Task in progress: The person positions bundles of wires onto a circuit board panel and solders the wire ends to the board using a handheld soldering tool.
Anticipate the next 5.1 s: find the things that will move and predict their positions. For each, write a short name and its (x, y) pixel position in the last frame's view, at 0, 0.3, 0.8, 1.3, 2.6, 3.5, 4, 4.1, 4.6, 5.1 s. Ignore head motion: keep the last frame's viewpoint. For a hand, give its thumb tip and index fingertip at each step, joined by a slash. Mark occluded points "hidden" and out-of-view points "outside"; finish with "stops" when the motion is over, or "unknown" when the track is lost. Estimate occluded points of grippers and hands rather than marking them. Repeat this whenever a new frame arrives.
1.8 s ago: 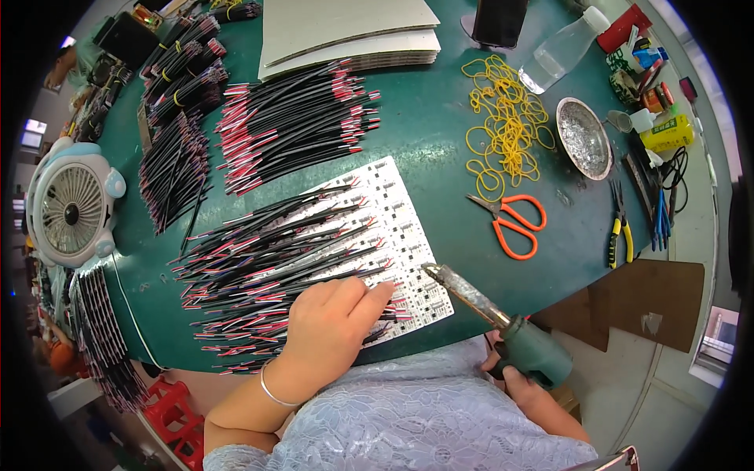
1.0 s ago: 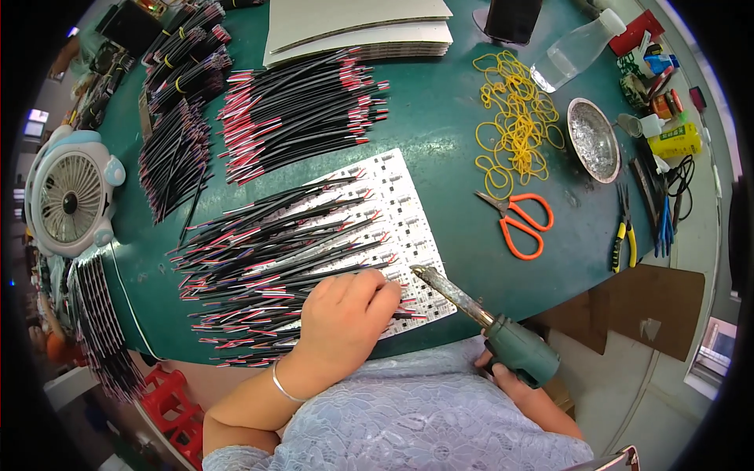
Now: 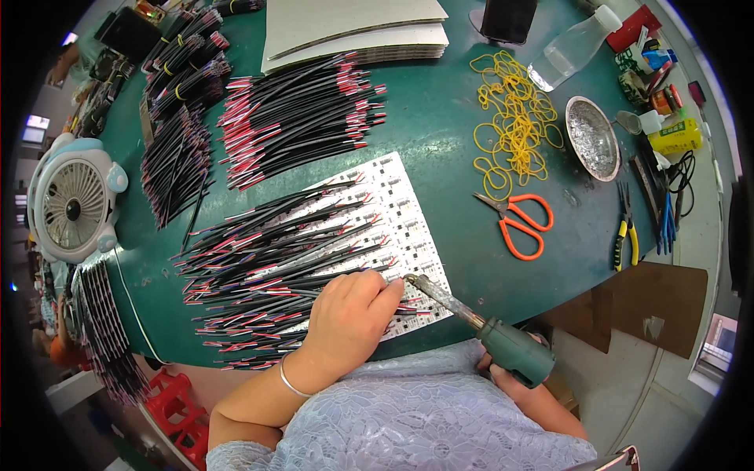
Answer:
green soldering gun: (495, 336) (505, 338) (497, 338) (508, 342) (517, 278) (532, 328) (503, 346) (500, 345) (493, 341) (508, 344)
left hand: (383, 305)/(399, 288) (380, 304)/(398, 288) (378, 304)/(398, 288) (391, 302)/(398, 291) (373, 304)/(397, 289) (373, 311)/(386, 296) (380, 309)/(396, 294) stops
right hand: (485, 363)/(481, 351) (489, 365)/(486, 353) (487, 369)/(484, 356) (490, 371)/(487, 358) (518, 331)/(498, 289) (533, 367)/(514, 330) (488, 371)/(483, 357) (488, 370)/(485, 357) (488, 365)/(485, 356) (492, 375)/(488, 365)

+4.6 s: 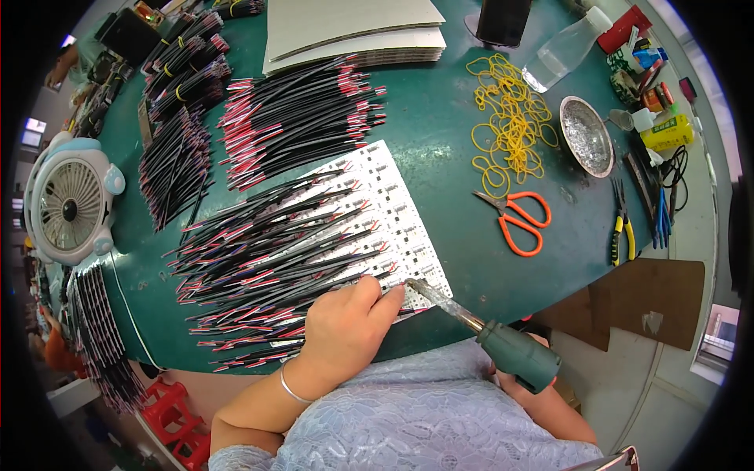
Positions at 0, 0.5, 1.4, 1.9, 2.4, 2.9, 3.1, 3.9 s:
green soldering gun: (496, 339) (511, 342) (520, 340) (499, 346) (545, 331) (534, 339) (527, 345) (501, 349)
left hand: (383, 308)/(399, 294) (387, 306)/(397, 294) (390, 303)/(396, 293) (389, 307)/(398, 297) (387, 310)/(400, 295) (394, 322)/(404, 296) (391, 328)/(407, 309) (394, 319)/(403, 310)
right hand: (492, 363)/(488, 355) (496, 374)/(491, 364) (503, 377)/(498, 355) (487, 375)/(484, 364) (526, 375)/(515, 332) (515, 378)/(513, 334) (508, 379)/(505, 346) (489, 379)/(488, 365)

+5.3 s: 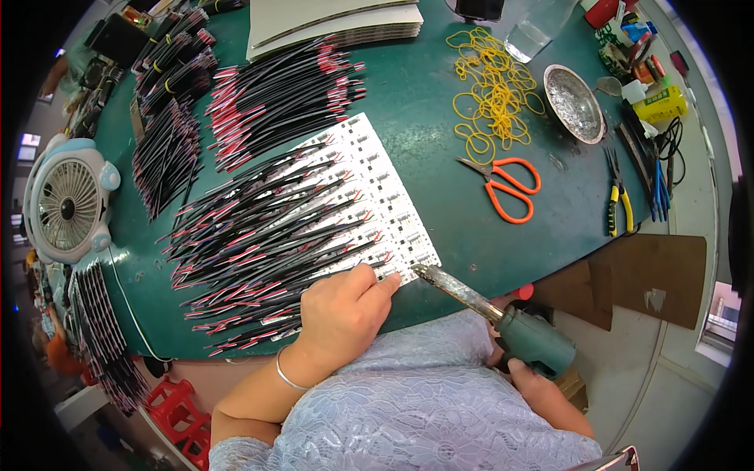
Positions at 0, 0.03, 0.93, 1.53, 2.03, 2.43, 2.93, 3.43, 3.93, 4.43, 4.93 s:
green soldering gun: (515, 327) (515, 328) (499, 334) (462, 192) (511, 192) (545, 165) (547, 179) (560, 195) (551, 155) (531, 134) (468, 178)
white circuit board panel with wires: (331, 219) (331, 219) (331, 219) (312, 229) (324, 237) stops
bunch of black wires with purple tips: hidden hidden hidden hidden hidden (175, 154) (183, 162) (121, 198) (134, 166) (320, 173) (326, 174)
left hand: (385, 291)/(394, 283) (385, 291)/(394, 283) (387, 292)/(393, 283) (360, 310)/(376, 283) (305, 88)/(308, 61) (183, 167)/(175, 145) (185, 169)/(178, 162) (131, 187)/(129, 176) (152, 153)/(151, 134) (313, 165)/(322, 149) (316, 167)/(330, 147)
right hand: (495, 359)/(492, 347) (496, 359)/(492, 347) (491, 363)/(487, 347) (465, 239)/(449, 194) (511, 232)/(493, 193) (541, 212)/(521, 175) (546, 228)/(524, 188) (556, 245)/(536, 197) (557, 205)/(527, 167) (525, 191)/(512, 152) (466, 223)/(461, 182)

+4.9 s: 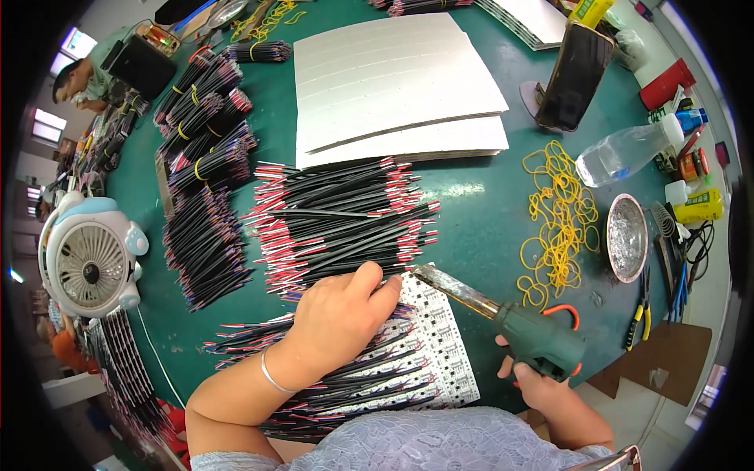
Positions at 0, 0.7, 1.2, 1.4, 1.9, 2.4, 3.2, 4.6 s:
green soldering gun: (518, 325) (497, 329) (514, 325) (507, 328) (505, 332) (502, 337) (546, 318) (507, 350)
bunch of black wires with purple tips: (389, 312) (391, 310) (391, 314) (390, 316) (392, 317) (394, 320) (382, 316) (403, 329)
left hand: (378, 302)/(394, 283) (377, 299)/(391, 282) (378, 300)/(395, 284) (380, 302)/(396, 286) (381, 303)/(397, 287) (386, 305)/(401, 288) (371, 306)/(385, 286) (393, 318)/(403, 306)
right hand: (509, 371)/(511, 324) (495, 366)/(497, 333) (508, 370)/(510, 328) (504, 371)/(504, 335) (504, 371)/(507, 330) (501, 374)/(500, 346) (540, 364)/(544, 312) (497, 392)/(498, 362)

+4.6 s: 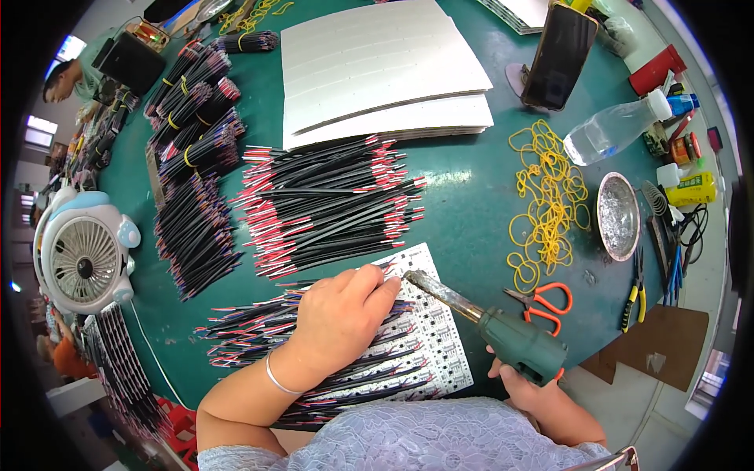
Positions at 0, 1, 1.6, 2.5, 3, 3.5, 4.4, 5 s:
green soldering gun: (501, 330) (510, 330) (523, 333) (540, 353) (520, 352) (508, 350) (512, 351) (506, 356)
bunch of black wires with purple tips: (392, 309) (393, 306) (396, 309) (399, 327) stops
left hand: (382, 297)/(392, 285) (376, 298)/(395, 286) (384, 303)/(395, 287) (388, 319)/(396, 307) (388, 321)/(401, 304) (388, 323)/(401, 304) (381, 334)/(403, 307) (382, 332)/(403, 309)
right hand: (492, 373)/(492, 343) (504, 373)/(505, 335) (511, 378)/(515, 327) (523, 390)/(511, 356) (503, 390)/(499, 358) (498, 386)/(498, 360) (505, 385)/(500, 362) (496, 386)/(496, 362)

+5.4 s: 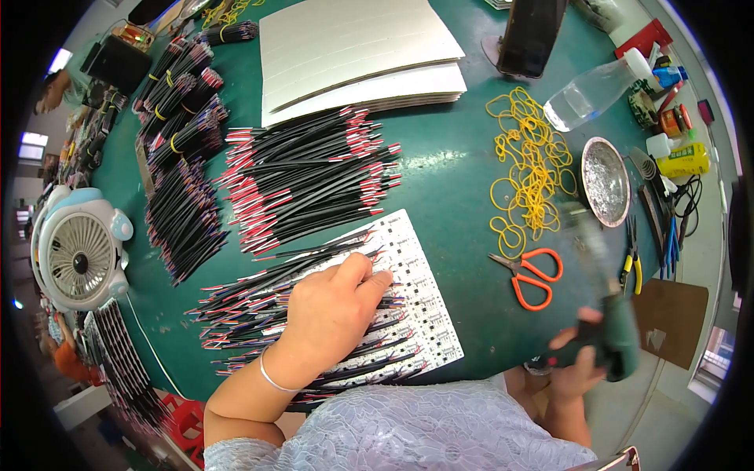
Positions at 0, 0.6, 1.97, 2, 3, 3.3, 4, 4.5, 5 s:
green soldering gun: (615, 312) (528, 333) (506, 343) (504, 344) (538, 332) (520, 350) (496, 355) (509, 361) (498, 357)
bunch of black wires with purple tips: (384, 304) (385, 315) (388, 322) (388, 323) (366, 360) (387, 341) (398, 331) stops
left hand: (364, 303)/(384, 278) (372, 305)/(387, 290) (374, 315)/(393, 294) (374, 316)/(393, 295) (380, 338)/(382, 323) (374, 327)/(390, 314) (378, 330)/(398, 311) stops
right hand: (586, 350)/(597, 312) (515, 369)/(509, 335) (495, 374)/(494, 348) (493, 375)/(492, 348) (525, 376)/(518, 331) (503, 384)/(501, 359) (489, 382)/(487, 365) (495, 382)/(492, 369) (490, 382)/(488, 363)

